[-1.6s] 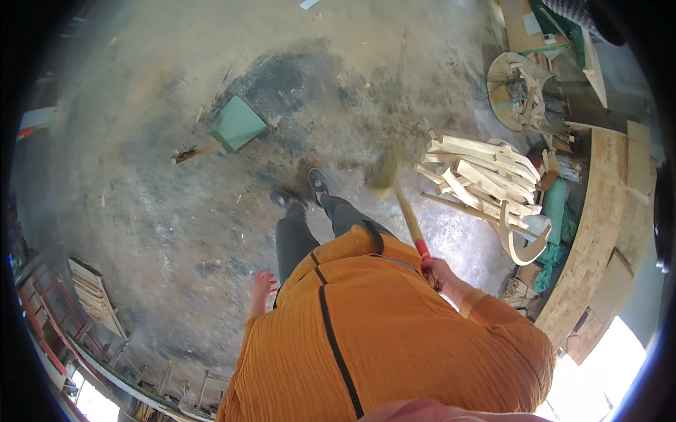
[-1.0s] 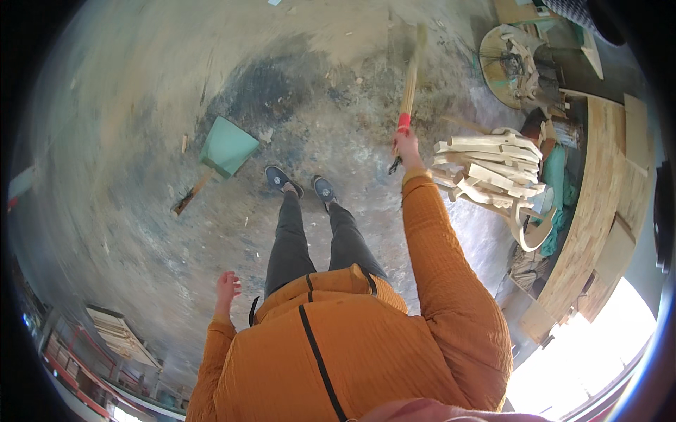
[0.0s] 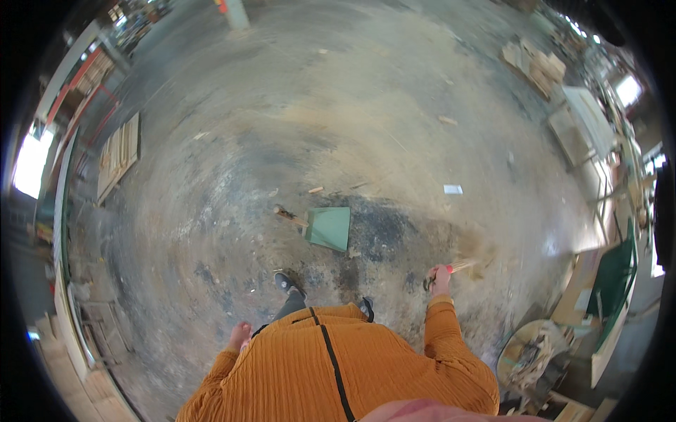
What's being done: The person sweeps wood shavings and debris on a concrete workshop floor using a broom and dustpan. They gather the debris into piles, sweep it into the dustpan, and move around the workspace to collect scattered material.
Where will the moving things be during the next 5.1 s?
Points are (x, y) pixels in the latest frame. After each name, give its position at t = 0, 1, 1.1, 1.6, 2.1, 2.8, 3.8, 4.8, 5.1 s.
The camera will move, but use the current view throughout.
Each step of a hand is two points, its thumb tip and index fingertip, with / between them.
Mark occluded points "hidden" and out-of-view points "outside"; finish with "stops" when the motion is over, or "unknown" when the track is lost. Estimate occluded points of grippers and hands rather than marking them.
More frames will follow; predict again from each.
straw broom with red grip: (465, 265) (212, 194) (243, 183) (323, 137) (184, 130) (286, 84) (195, 96) (274, 40) (249, 41)
short wooden stick: (315, 190) (315, 190) (315, 190) (342, 178) (354, 178) stops
left hand: (256, 319)/(258, 321) (182, 246)/(185, 247) (173, 253)/(176, 253) (176, 234)/(178, 236) (171, 193)/(173, 196) (182, 138)/(185, 140) (164, 135)/(167, 137) (211, 82)/(212, 86) (231, 58)/(232, 62)
right hand: (439, 267)/(440, 269) (226, 202)/(228, 207) (261, 194)/(263, 198) (312, 147)/(314, 149) (196, 143)/(197, 145) (269, 94)/(270, 96) (203, 100)/(204, 102) (267, 47)/(266, 48) (254, 52)/(254, 52)

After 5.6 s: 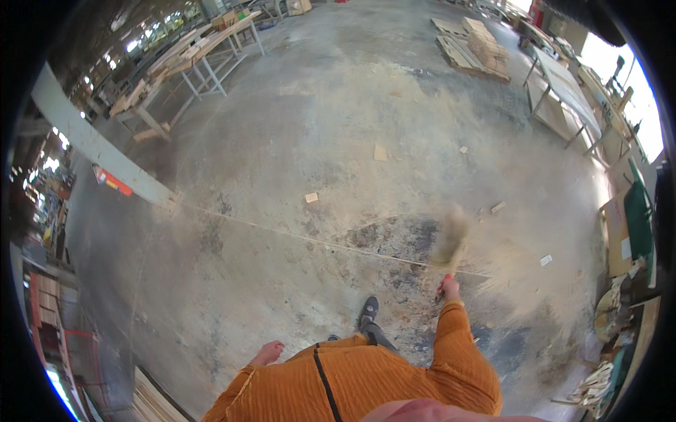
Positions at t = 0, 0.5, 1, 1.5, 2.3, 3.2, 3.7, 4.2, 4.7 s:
straw broom with red grip: (455, 256) (343, 222) (269, 209) (406, 191) (303, 218) (258, 165) (247, 161) (398, 131) (278, 89)
small pale wood block: (311, 197) (311, 197) (311, 197) (411, 168) (473, 174) stops
left hand: (281, 346)/(282, 345) (278, 305)/(281, 307) (225, 274)/(229, 275) (250, 243)/(254, 244) (275, 221)/(276, 223) (225, 246)/(229, 249) (217, 225)/(219, 228) (251, 161)/(252, 164) (246, 159)/(247, 164)
right hand: (432, 281)/(433, 282) (353, 257)/(355, 251) (282, 223)/(282, 223) (401, 201)/(401, 202) (318, 239)/(317, 239) (263, 175)/(267, 177) (259, 170)/(259, 172) (381, 134)/(381, 134) (282, 95)/(282, 97)

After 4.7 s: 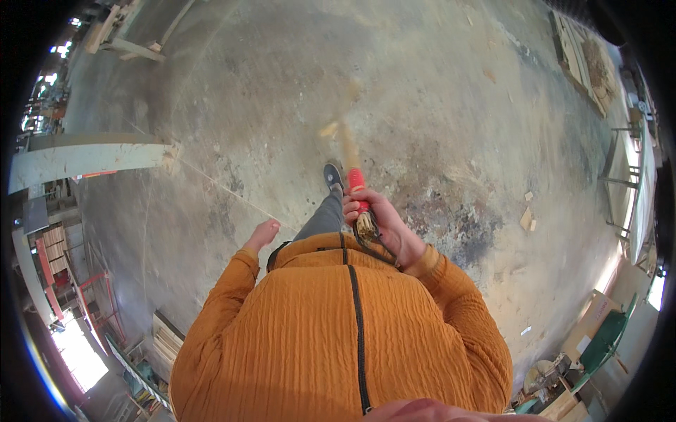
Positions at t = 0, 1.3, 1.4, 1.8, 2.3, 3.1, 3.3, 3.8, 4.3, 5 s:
straw broom with red grip: (350, 151) (446, 34) (401, 4) (351, 21) (516, 97) outside outside (448, 10) outside outside
left hand: (280, 225)/(281, 224) (320, 90)/(316, 95) (309, 80)/(305, 87) (295, 41)/(294, 47) (369, 10)/(371, 14) outside/(296, 3) outside outside outside outside
right hand: (357, 191)/(357, 191) (441, 44)/(438, 46) (406, 21)/(401, 24) (365, 39)/(363, 41) (503, 89)/(502, 90) outside outside (447, 20)/(447, 21) outside outside

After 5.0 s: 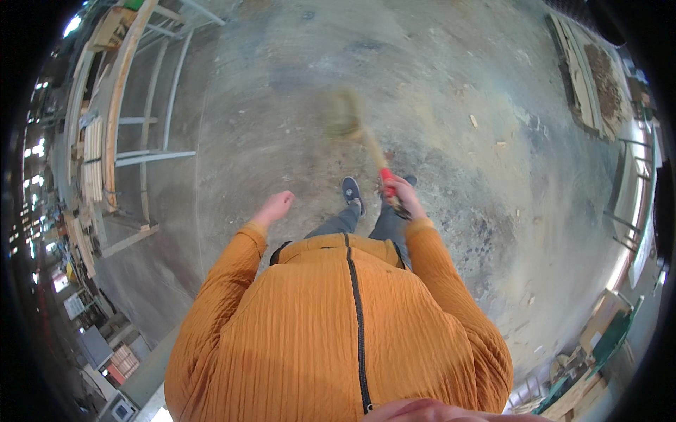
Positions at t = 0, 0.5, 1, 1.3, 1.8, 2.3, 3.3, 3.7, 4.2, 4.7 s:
straw broom with red grip: (373, 147) (530, 197) (406, 3) outside (419, 27) (486, 54) (558, 154) (467, 30) (548, 141) (580, 110)
left hand: (289, 202)/(291, 200) (353, 127)/(354, 127) (321, 104)/(321, 108) (292, 78)/(292, 82) (297, 47)/(299, 50) (332, 30)/(333, 34) (422, 38)/(419, 42) (438, 15)/(435, 19) (472, 17)/(468, 20) (516, 35)/(513, 40)
right hand: (384, 183)/(381, 179) (520, 170)/(520, 172) (396, 32)/(397, 34) (322, 3)/(322, 4) (424, 53)/(423, 53) (458, 71)/(458, 74) (531, 145)/(530, 147) (469, 64)/(467, 64) (537, 147)/(532, 150) (563, 105)/(563, 114)

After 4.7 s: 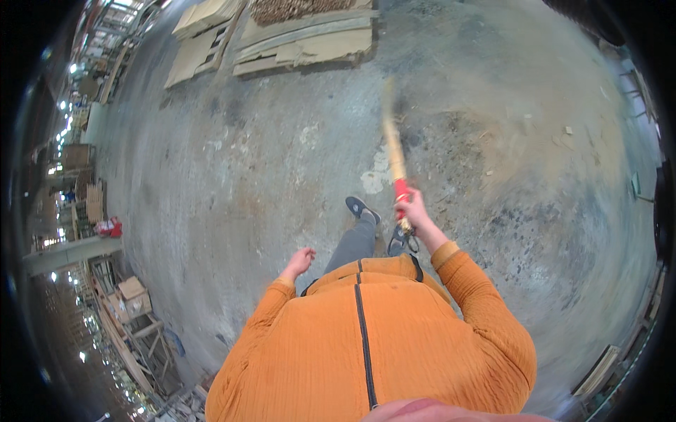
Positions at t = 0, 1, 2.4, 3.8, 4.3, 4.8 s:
straw broom with red grip: (394, 148) (503, 58) (446, 147) (497, 184) (589, 106) (595, 159)
left hand: (311, 253)/(317, 251) (351, 91)/(355, 96) (456, 13)/(456, 18) (500, 33)/(499, 37) (532, 27)/(531, 32) (551, 47)/(548, 49)
right hand: (397, 206)/(405, 191) (476, 80)/(488, 82) (420, 133)/(414, 132) (480, 165)/(478, 164) (571, 95)/(573, 99) (569, 145)/(579, 153)

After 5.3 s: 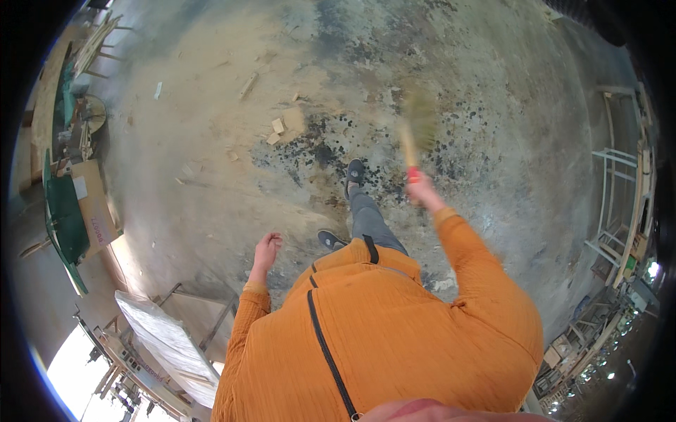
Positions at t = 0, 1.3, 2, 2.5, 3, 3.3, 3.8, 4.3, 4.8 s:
straw broom with red grip: (409, 145) (244, 58) outside (186, 34) outside outside (168, 32) outside (145, 59)
left hand: (274, 239)/(281, 234) (205, 187)/(212, 182) (194, 148)/(201, 144) (204, 112)/(211, 108) (189, 88)/(196, 85) (201, 86)/(208, 84) (201, 82)/(208, 79) (231, 117)/(235, 114) (238, 95)/(240, 94)
right hand: (409, 188)/(410, 178) (257, 86)/(261, 79) outside (206, 34)/(206, 35) outside outside (199, 11)/(195, 13) outside (169, 40)/(175, 39)

